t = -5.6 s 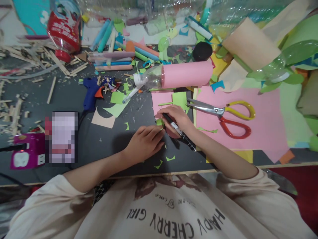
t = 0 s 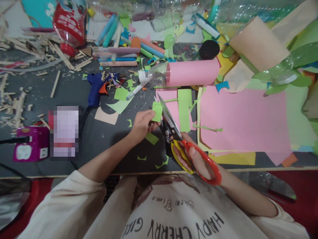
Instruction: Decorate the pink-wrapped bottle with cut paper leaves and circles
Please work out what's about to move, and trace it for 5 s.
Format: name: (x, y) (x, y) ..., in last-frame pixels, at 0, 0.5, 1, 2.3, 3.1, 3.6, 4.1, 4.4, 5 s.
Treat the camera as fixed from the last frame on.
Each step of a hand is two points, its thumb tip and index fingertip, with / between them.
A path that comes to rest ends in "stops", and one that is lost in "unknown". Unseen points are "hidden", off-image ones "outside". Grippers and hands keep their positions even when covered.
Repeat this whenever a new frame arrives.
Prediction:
scissors with red and yellow handles: (182, 143) (184, 144) (185, 145) (186, 147) (184, 147) (185, 148) (185, 148) (185, 149) (219, 138)
small green paper piece: (157, 112) (156, 111) (156, 110) (154, 111) (154, 110) (152, 109) (151, 108) (151, 108) (151, 106)
left hand: (156, 113)/(156, 125) (154, 111)/(155, 123) (154, 110)/(153, 121) (163, 110)/(158, 122) (159, 112)/(158, 122) (154, 109)/(154, 119) (154, 107)/(153, 119) (153, 107)/(153, 118) (144, 108)/(139, 110)
right hand: (191, 151)/(172, 148) (191, 153)/(176, 150) (192, 153)/(178, 150) (198, 154)/(173, 148) (192, 154)/(171, 146) (191, 157)/(172, 148) (190, 158)/(172, 149) (188, 155)/(173, 147) (207, 143)/(208, 133)

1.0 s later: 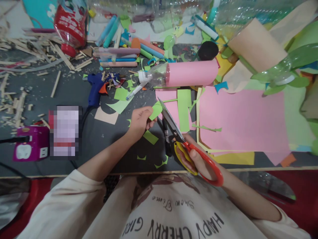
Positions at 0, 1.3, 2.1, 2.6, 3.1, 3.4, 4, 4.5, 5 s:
scissors with red and yellow handles: (184, 144) (184, 146) (183, 145) (184, 147) (183, 147) (183, 147) (214, 135) (238, 133) (233, 119)
small green paper piece: (156, 110) (154, 111) (153, 110) (152, 109) (151, 108) (151, 108) stops
small green paper piece: (151, 137) (151, 137) (151, 137) (151, 137) (151, 137) (151, 137) (151, 137) (153, 141) (153, 131)
left hand: (153, 110)/(152, 121) (163, 110)/(158, 122) (158, 111)/(157, 122) (154, 109)/(154, 119) (153, 107)/(153, 118) (153, 107)/(152, 118) (144, 108)/(138, 110) (143, 138)/(146, 136) (143, 127)/(146, 130)
right hand: (191, 152)/(177, 149) (197, 153)/(173, 148) (191, 153)/(171, 146) (190, 156)/(172, 147) (189, 157)/(172, 148) (187, 154)/(172, 147) (206, 143)/(207, 132) (235, 142)/(234, 129) (239, 124)/(236, 115)

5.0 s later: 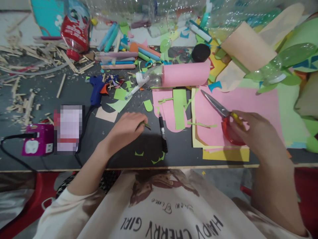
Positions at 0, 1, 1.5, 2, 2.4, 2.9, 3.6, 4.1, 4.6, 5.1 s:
black pen: (163, 131) (196, 114) (188, 109) (188, 115) (186, 116) (185, 114) (185, 115) (186, 117) (185, 116) (179, 122)
small green paper piece: (147, 126) (157, 118) stops
left hand: (140, 125)/(144, 128) (155, 132)/(159, 125) (155, 131)/(159, 128) (152, 132)/(157, 129) (153, 135)/(158, 131) stops
right hand: (233, 121)/(230, 113) (190, 100)/(182, 96) (173, 101)/(163, 105) (173, 111)/(170, 111) (172, 115)/(162, 109) (174, 111)/(163, 103) (173, 113)/(164, 104) (164, 114)/(167, 112) (162, 117)/(166, 120) (160, 121)/(160, 125)

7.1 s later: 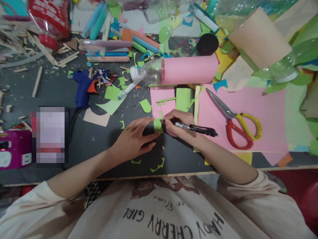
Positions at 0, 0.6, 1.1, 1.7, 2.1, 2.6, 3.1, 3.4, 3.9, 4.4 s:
black pen: (190, 127) (191, 127) (189, 126) (190, 127) (192, 126) (184, 130) (182, 133) (180, 135) (195, 122) (190, 128)
small green paper piece: (158, 125) (157, 125) (157, 125) (158, 125) (158, 125) (158, 125) (158, 125) (158, 126) (162, 121) (161, 115)
left hand: (151, 141)/(159, 135) (152, 141)/(158, 135) (151, 141)/(158, 135) (152, 140)/(159, 135) (152, 141)/(158, 135) (153, 140)/(159, 134) (152, 140)/(159, 133) (154, 141)/(160, 134) (151, 130)/(152, 123) (167, 118)/(159, 129)
right hand: (165, 121)/(167, 127) (166, 121)/(167, 126) (164, 121)/(166, 126) (166, 121)/(168, 127) (167, 122)/(170, 127) (163, 119)/(158, 117) (162, 121)/(155, 118) (162, 120)/(154, 119) (169, 116)/(168, 107) (171, 110)/(166, 106)

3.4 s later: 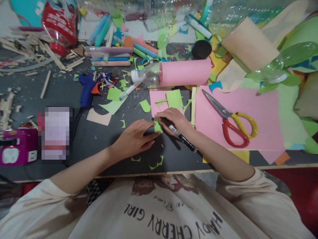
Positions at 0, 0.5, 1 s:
black pen: (178, 134) (191, 120) (187, 126)
small green paper piece: (158, 125) (161, 120) (160, 114)
left hand: (153, 139)/(159, 133) (151, 128)/(152, 122) (165, 117)/(158, 128)
right hand: (161, 120)/(153, 119) (167, 114)/(167, 106) (169, 109)/(164, 105)

